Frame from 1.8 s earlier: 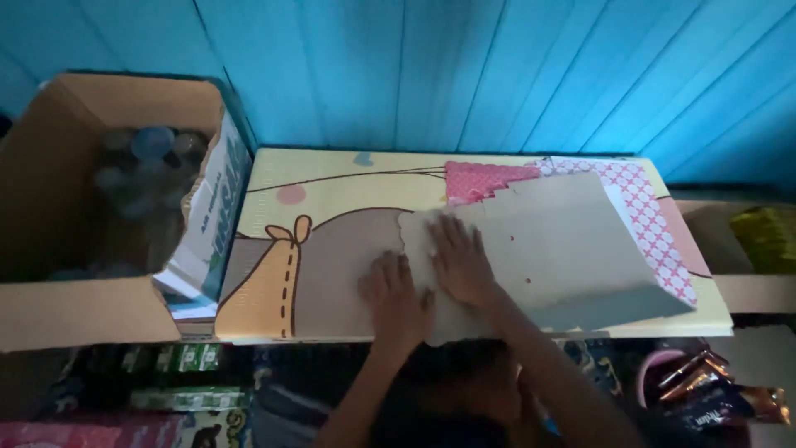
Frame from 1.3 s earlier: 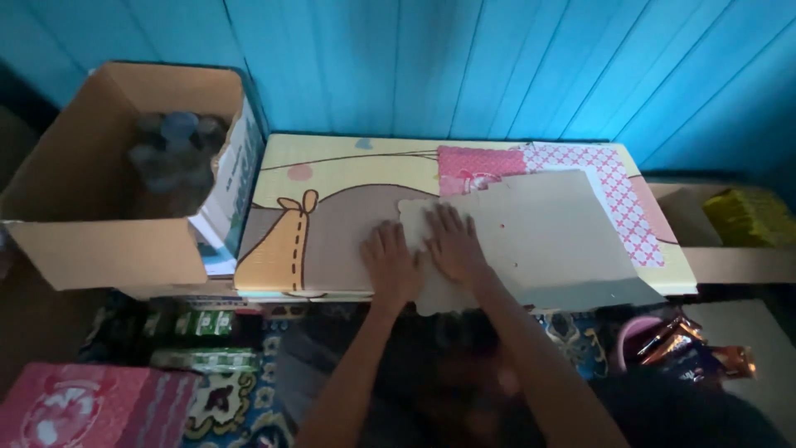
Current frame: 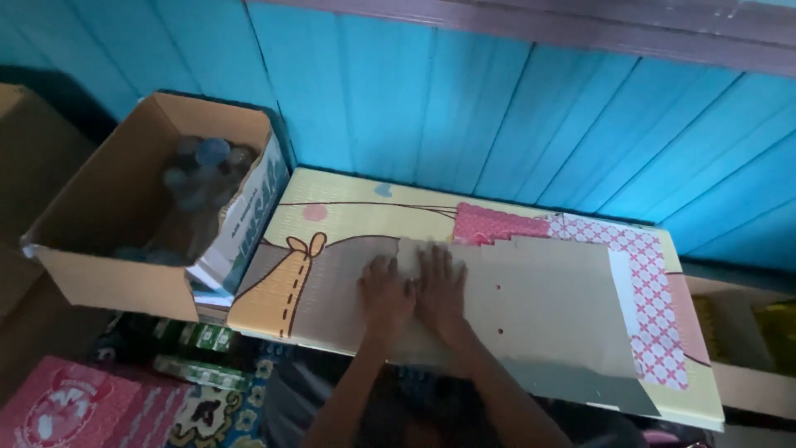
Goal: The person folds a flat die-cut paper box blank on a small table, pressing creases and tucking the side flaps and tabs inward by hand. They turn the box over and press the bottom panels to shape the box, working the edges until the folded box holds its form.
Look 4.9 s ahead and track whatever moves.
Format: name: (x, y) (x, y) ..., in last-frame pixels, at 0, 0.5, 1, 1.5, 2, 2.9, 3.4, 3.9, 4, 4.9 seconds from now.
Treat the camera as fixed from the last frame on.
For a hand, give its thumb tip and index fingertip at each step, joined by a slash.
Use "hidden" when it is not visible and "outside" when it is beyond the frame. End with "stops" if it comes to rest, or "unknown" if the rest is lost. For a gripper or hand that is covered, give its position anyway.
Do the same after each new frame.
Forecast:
left hand: (412, 283)/(396, 263) (407, 264)/(395, 258) (406, 257)/(400, 257) (410, 254)/(407, 255) (412, 261)/(407, 254) (412, 275)/(406, 267) (412, 283)/(401, 274) (405, 312)/(403, 283) (403, 316)/(403, 281) (401, 325)/(401, 301)
right hand: (414, 280)/(420, 251) (412, 279)/(416, 252) (412, 284)/(415, 250) (405, 281)/(412, 250) (399, 282)/(413, 250) (406, 286)/(414, 250) (410, 281)/(413, 250) (410, 277)/(412, 251) (411, 280)/(418, 248) (411, 306)/(419, 272)

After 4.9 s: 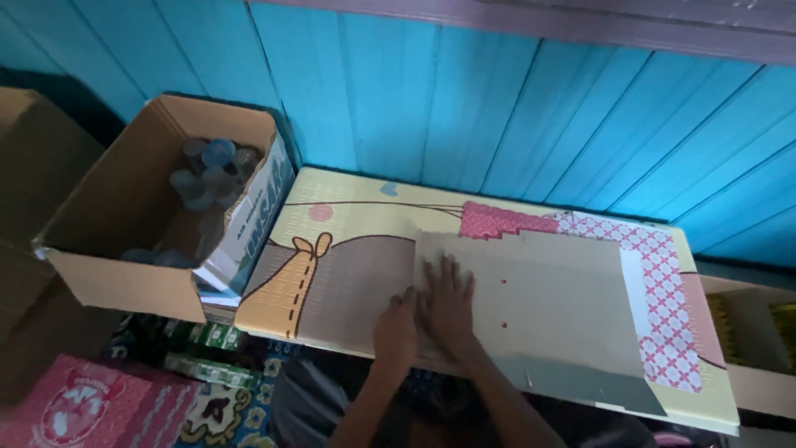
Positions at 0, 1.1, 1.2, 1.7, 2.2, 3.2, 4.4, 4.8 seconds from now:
left hand: (411, 314)/(411, 291) (403, 342)/(401, 308) (404, 345)/(402, 308) (410, 340)/(410, 307) (411, 334)/(406, 302) (408, 277)/(407, 269) (447, 261)/(430, 236) (397, 278)/(399, 263)
right hand: (421, 295)/(429, 262) (423, 299)/(429, 266) (422, 307)/(428, 271) (411, 309)/(425, 271) (418, 308)/(425, 272) (419, 292)/(425, 268) (426, 272)/(429, 241) (422, 261)/(424, 235)

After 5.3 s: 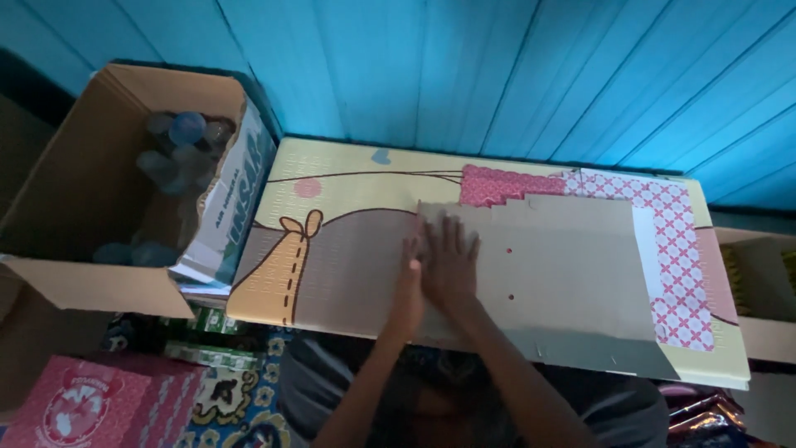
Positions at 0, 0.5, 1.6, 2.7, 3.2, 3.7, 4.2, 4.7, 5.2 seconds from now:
die-cut paper box blank, grey inside and pink outside: (529, 276) (528, 276) (527, 277) (573, 257) (602, 269) (585, 277) (614, 233) (610, 236) (605, 237)
left hand: (412, 260)/(402, 237) (443, 263)/(424, 236) (420, 292)/(416, 252) (435, 263)/(441, 259) (469, 299)/(477, 294) (465, 315)/(467, 313) (484, 289)/(491, 289) (492, 305)/(500, 298) (488, 305)/(495, 299)
right hand: (422, 256)/(428, 225) (423, 263)/(428, 224) (417, 292)/(424, 248) (495, 356)/(499, 351) (583, 390)/(599, 365) (656, 310)/(670, 314) (686, 264)/(698, 265) (569, 356)/(581, 330) (553, 352)/(551, 347)

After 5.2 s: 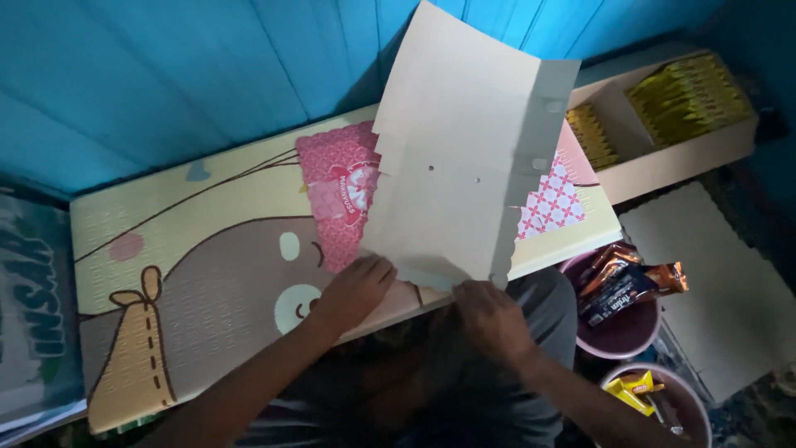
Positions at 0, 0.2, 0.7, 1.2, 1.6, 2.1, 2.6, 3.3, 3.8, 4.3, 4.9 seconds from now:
die-cut paper box blank, grey inside and pink outside: (463, 158) (460, 159) (462, 157) (461, 159) (460, 159) (463, 163) (458, 164) (461, 169) (471, 169) (467, 179) (338, 236)
left hand: (385, 280)/(389, 270) (378, 274)/(385, 267) (382, 266)/(389, 265) (396, 259)/(394, 261) (406, 264)/(404, 264) (409, 266)/(405, 264) (393, 263)/(387, 268) (385, 228)/(376, 214) (403, 136)/(383, 120) (408, 150)/(405, 130) (265, 302)/(251, 288)
right hand: (458, 298)/(457, 292) (466, 284)/(462, 280) (464, 283)/(466, 277) (456, 279)/(453, 268) (443, 270)/(442, 264) (435, 276)/(436, 269) (467, 282)/(471, 275) (486, 302)/(487, 292) (509, 312)/(509, 303) (512, 317)/(515, 311) (512, 282)/(513, 266)

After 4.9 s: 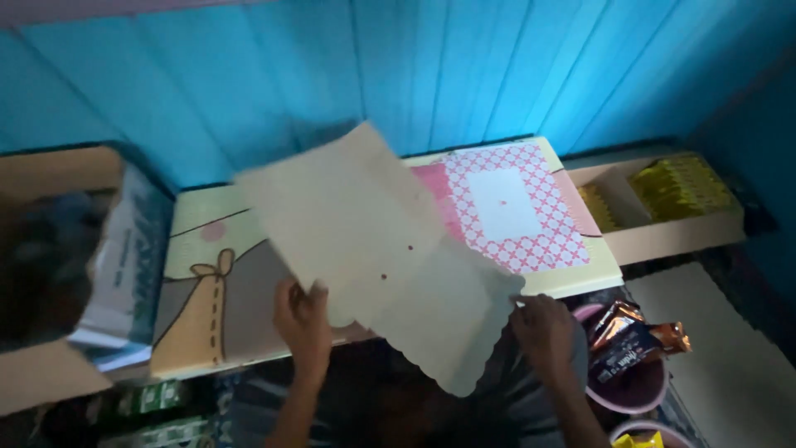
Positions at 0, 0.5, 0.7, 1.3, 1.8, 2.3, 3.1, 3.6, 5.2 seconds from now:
die-cut paper box blank, grey inside and pink outside: (381, 251) (344, 305) (338, 300) (335, 264) (330, 266) (332, 272) stops
left hand: (322, 288)/(310, 279) (340, 394)/(330, 392) (347, 387)/(314, 382) (329, 381)/(334, 378) (431, 258)/(428, 234) (420, 242)/(415, 218) (421, 239)/(421, 214) (446, 249)/(435, 217) (438, 238)/(430, 216)
right hand: (516, 312)/(517, 300) (461, 244)/(456, 235) (449, 247)/(444, 226) (451, 224)/(447, 201) (464, 282)/(462, 270) (442, 276)/(439, 275) (452, 279)/(448, 261) (479, 300)/(468, 284) (460, 291)/(459, 284)

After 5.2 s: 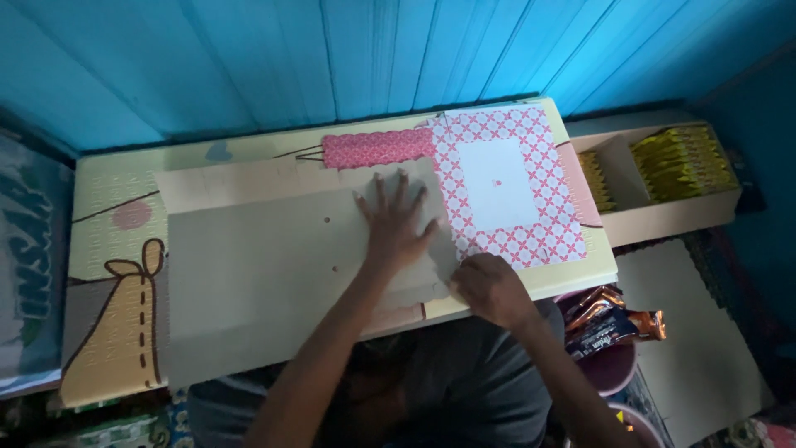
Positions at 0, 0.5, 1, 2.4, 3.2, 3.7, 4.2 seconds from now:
die-cut paper box blank, grey inside and pink outside: (311, 251) (323, 241) (317, 255) stops
left hand: (435, 219)/(425, 189) (482, 442)/(488, 392) outside (424, 250)/(411, 211) (456, 285)/(449, 272) (452, 292)/(443, 272) (427, 265)/(406, 224)
right hand: (455, 283)/(454, 274) (468, 283)/(468, 274) (467, 290)/(469, 281) (455, 274)/(454, 272) (474, 275)/(470, 267) (455, 264)/(451, 248) (452, 277)/(442, 245)

